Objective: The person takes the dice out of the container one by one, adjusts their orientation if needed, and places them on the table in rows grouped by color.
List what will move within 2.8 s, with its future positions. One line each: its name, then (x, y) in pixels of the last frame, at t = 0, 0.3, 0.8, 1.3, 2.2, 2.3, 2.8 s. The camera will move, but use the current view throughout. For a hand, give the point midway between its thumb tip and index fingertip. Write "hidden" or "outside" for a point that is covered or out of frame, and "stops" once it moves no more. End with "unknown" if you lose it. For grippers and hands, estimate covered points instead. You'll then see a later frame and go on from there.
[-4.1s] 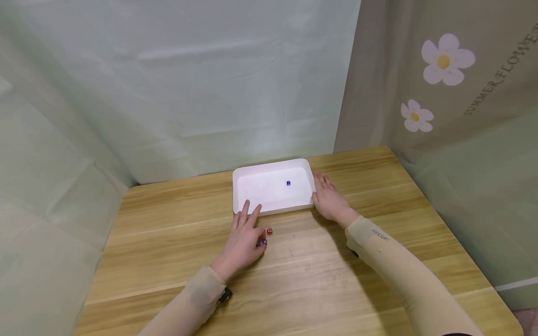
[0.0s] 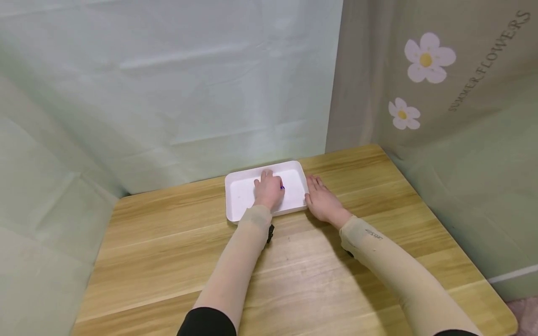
small blue die: (282, 188) (283, 187) (279, 185) (279, 186) (277, 196) (277, 197) (276, 208)
left hand: (272, 189) (273, 189) (269, 187) (269, 188) (268, 198) (268, 199) (267, 211)

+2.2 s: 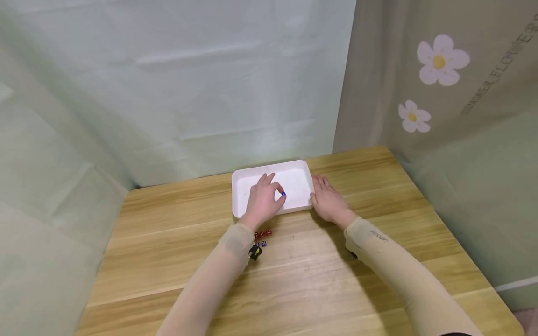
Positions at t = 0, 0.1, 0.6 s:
small blue die: (283, 194) (283, 195) (281, 206)
left hand: (274, 196) (274, 197) (272, 209)

